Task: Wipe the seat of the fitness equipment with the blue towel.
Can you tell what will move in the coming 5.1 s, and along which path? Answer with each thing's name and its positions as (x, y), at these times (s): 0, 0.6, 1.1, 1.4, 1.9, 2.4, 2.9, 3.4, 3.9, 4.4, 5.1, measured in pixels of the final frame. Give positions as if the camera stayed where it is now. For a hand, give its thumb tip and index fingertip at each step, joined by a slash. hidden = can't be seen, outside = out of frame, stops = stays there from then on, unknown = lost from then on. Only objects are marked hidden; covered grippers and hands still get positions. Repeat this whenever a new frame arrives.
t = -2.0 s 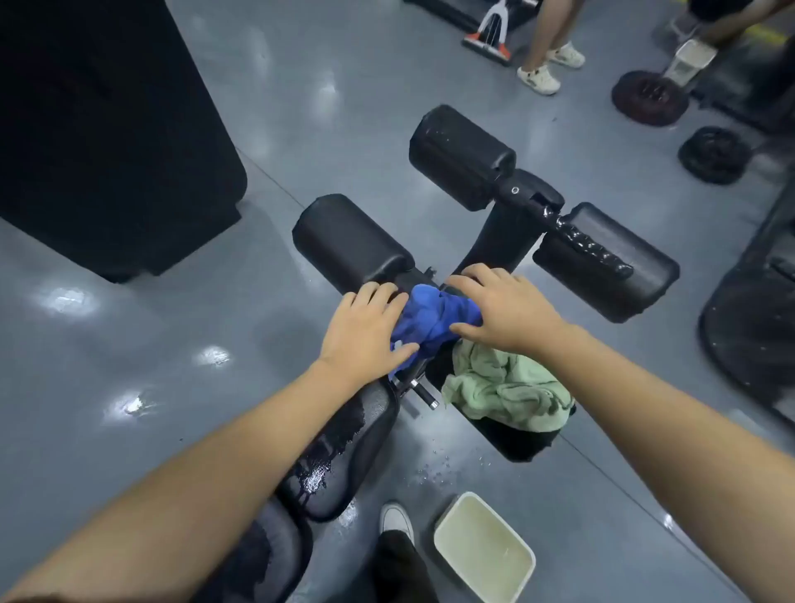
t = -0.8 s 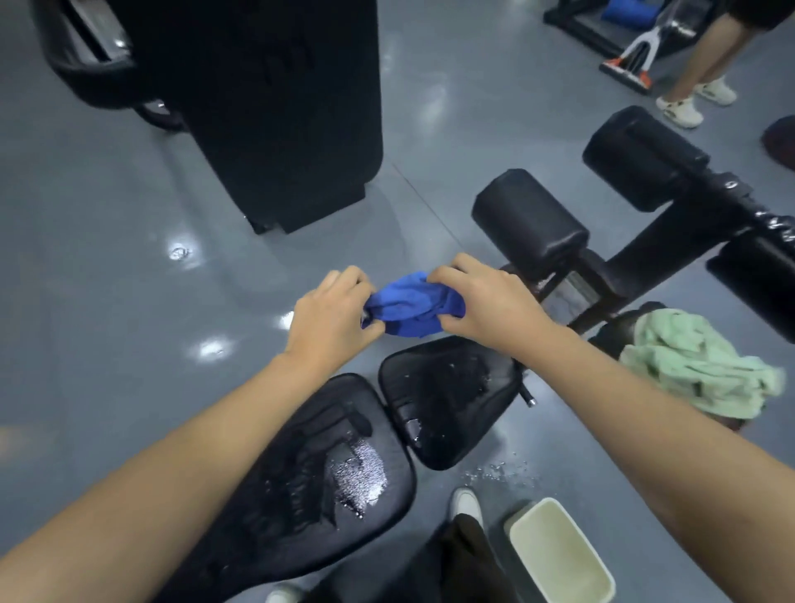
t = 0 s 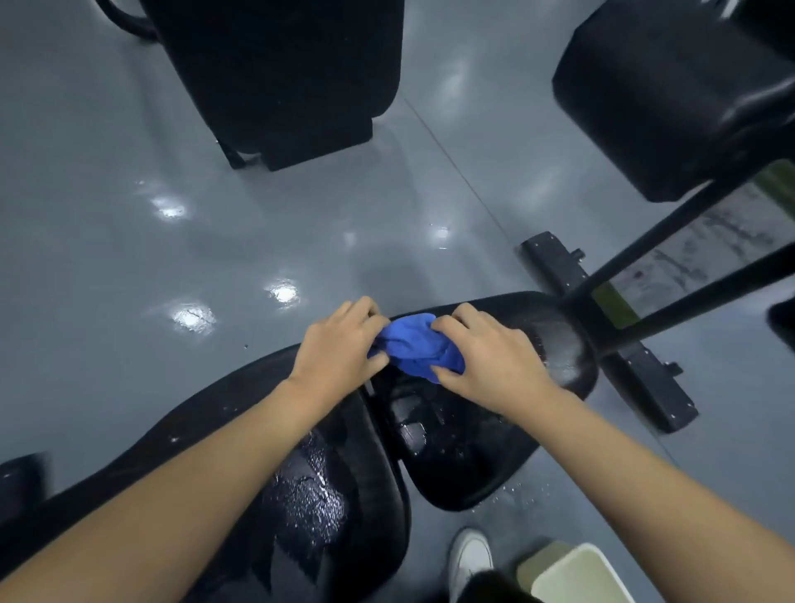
blue towel: (417, 344) (386, 377) (410, 395) (413, 426) (433, 497) (425, 440) (429, 479) (489, 474) (480, 466) (512, 454) (503, 445)
left hand: (371, 355)/(376, 337) (328, 381)/(331, 338) (328, 435)/(328, 392) (367, 498)/(363, 445) (383, 532)/(378, 462) (380, 525)/(376, 459) (381, 530)/(379, 460) (393, 510)/(389, 460) (396, 499)/(389, 458) (394, 490)/(388, 455) (393, 484)/(388, 453)
right hand: (436, 370)/(437, 332) (373, 386)/(352, 342) (375, 382)/(346, 357) (377, 428)/(368, 402) (423, 543)/(420, 457) (378, 408)/(370, 372) (403, 459)/(393, 423) (488, 456)/(476, 422) (461, 479)/(467, 432) (502, 425)/(498, 393) (499, 433)/(491, 400)

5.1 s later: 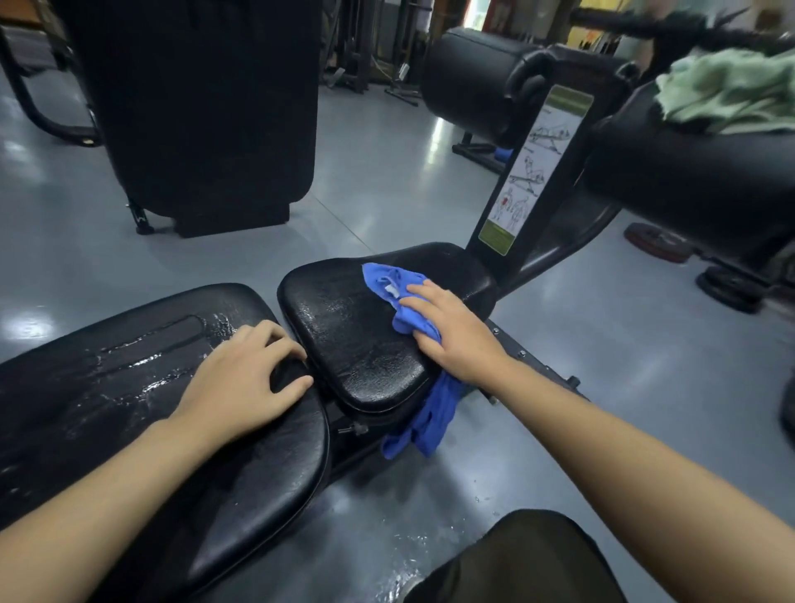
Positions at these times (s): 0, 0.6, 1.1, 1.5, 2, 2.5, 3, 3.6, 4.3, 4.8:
blue towel: (425, 348) (460, 342) (476, 332) (472, 301) (471, 297) (457, 290) (407, 295) (420, 298) (348, 315) (355, 331)
right hand: (419, 333)/(407, 303) (457, 275)/(461, 257) (451, 257)/(460, 242) (421, 238)/(424, 234) (436, 267)/(430, 241) (399, 246)/(405, 248) (358, 248)/(361, 257) (370, 249)/(374, 257) (301, 280)/(286, 271) (296, 293)/(283, 284)

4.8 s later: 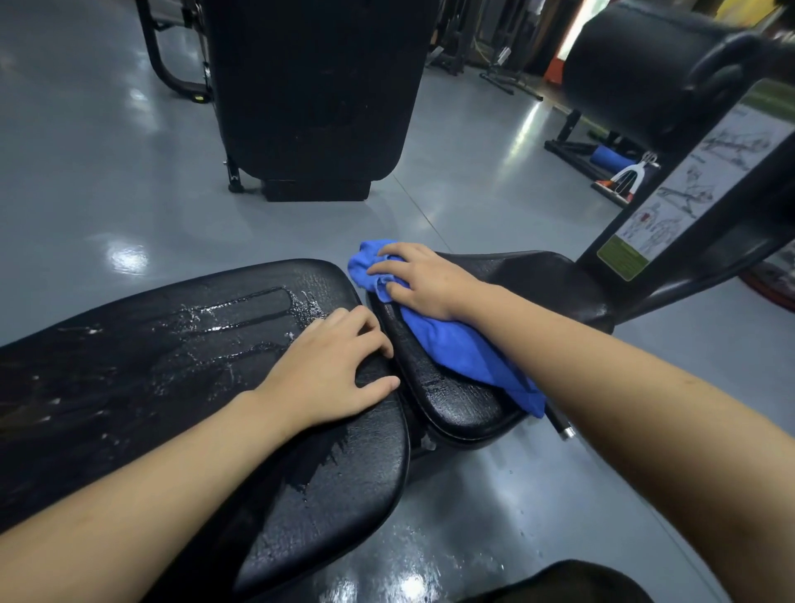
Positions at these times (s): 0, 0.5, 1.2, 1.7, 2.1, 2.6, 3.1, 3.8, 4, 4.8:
blue towel: (441, 336) (435, 353) (445, 381) (438, 379) (535, 350) (525, 340) (466, 332) (366, 318) (363, 313) (350, 330)
left hand: (396, 380)/(386, 358) (395, 381)/(385, 351) (389, 385)/(376, 355) (390, 386)/(381, 356) (390, 386)/(380, 354) (390, 384)/(379, 354) (382, 387)/(378, 350) (270, 369)/(269, 331) (240, 359)/(237, 320) (240, 355)/(236, 320)
right hand: (387, 284)/(374, 271) (393, 305)/(382, 294) (407, 361)/(408, 329) (428, 359)/(421, 331) (537, 329)/(535, 308) (506, 337)/(509, 308) (417, 283)/(411, 266) (321, 247)/(331, 268) (316, 244)/(324, 264) (299, 301)/(303, 273)

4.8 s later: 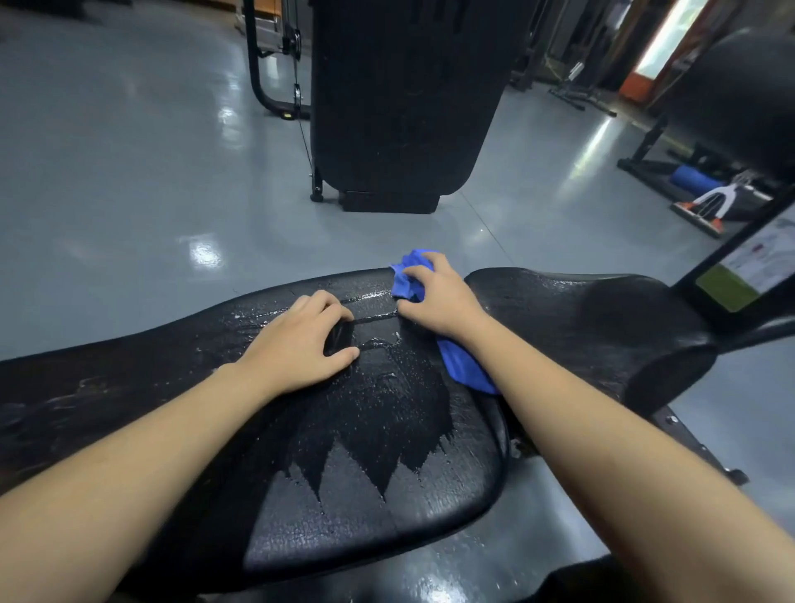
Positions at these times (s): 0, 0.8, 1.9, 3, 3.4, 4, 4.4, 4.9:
blue towel: (445, 336) (430, 355) (429, 411) (474, 433) (464, 406) (432, 341) (385, 318) (333, 320)
left hand: (358, 348)/(352, 318) (351, 353)/(347, 320) (339, 372)/(340, 334) (337, 380)/(336, 341) (339, 378)/(337, 342) (332, 365)/(333, 332) (311, 363)/(313, 333) (309, 362)/(308, 332)
right hand: (403, 306)/(405, 281) (392, 338)/(403, 312) (396, 453)/(403, 381) (464, 469)/(485, 416) (452, 405)/(456, 364) (395, 294)/(401, 265) (349, 278)/(354, 268) (292, 288)/(294, 279)

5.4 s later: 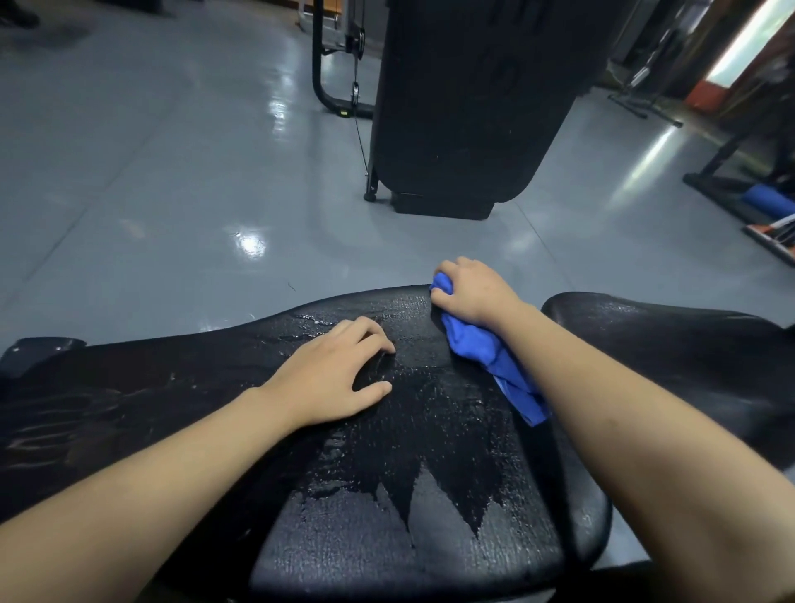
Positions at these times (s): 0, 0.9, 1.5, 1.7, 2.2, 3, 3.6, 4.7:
blue towel: (479, 346) (479, 359) (474, 425) (477, 450) (482, 477) (388, 486) (487, 454) (405, 456)
left hand: (393, 382)/(396, 349) (365, 401)/(373, 361) (369, 411)/(371, 372) (371, 426)/(373, 384) (360, 444)/(368, 397) (330, 471)/(340, 420) stops
right hand: (434, 292)/(441, 284) (432, 306)/(432, 289) (457, 440)/(442, 400) (476, 495)/(453, 441) outside/(483, 470) outside/(387, 502) outside/(514, 478) (355, 445)/(393, 364)

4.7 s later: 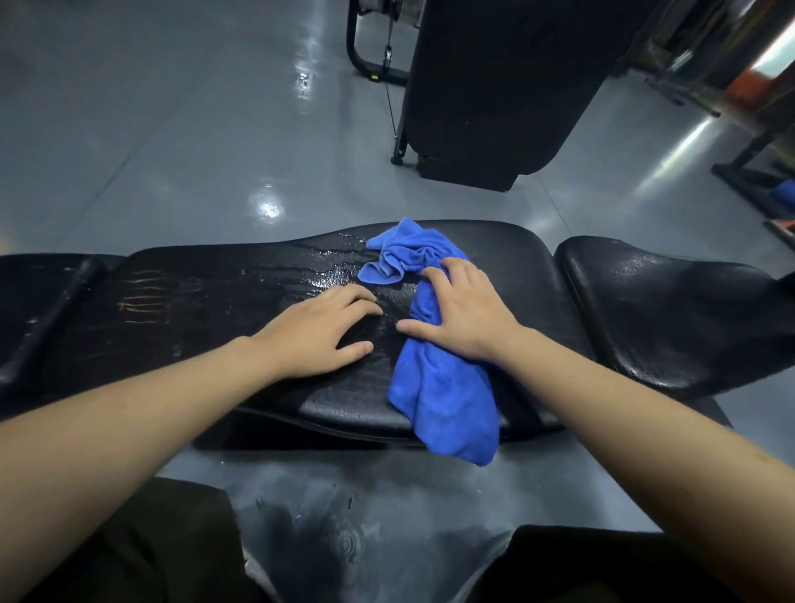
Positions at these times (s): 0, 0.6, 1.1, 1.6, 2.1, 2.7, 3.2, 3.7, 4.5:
blue towel: (435, 342) (415, 330) (410, 324) (441, 368) (426, 355) (390, 302) (383, 359) (361, 306) (281, 274)
left hand: (372, 342)/(382, 308) (363, 341)/(377, 309) (360, 344)/(373, 309) (360, 350)/(366, 315) (353, 345)/(358, 312) (313, 337)/(316, 303) (310, 341)/(314, 306) (281, 331)/(287, 297) (259, 331)/(259, 302)
right hand: (399, 323)/(428, 275) (415, 352)/(391, 245) (412, 350)/(396, 273) (433, 422)/(444, 308) (398, 352)/(423, 287) (376, 301)/(372, 257) (354, 409)/(370, 316) (333, 297)/(357, 247) (248, 261)/(278, 244)

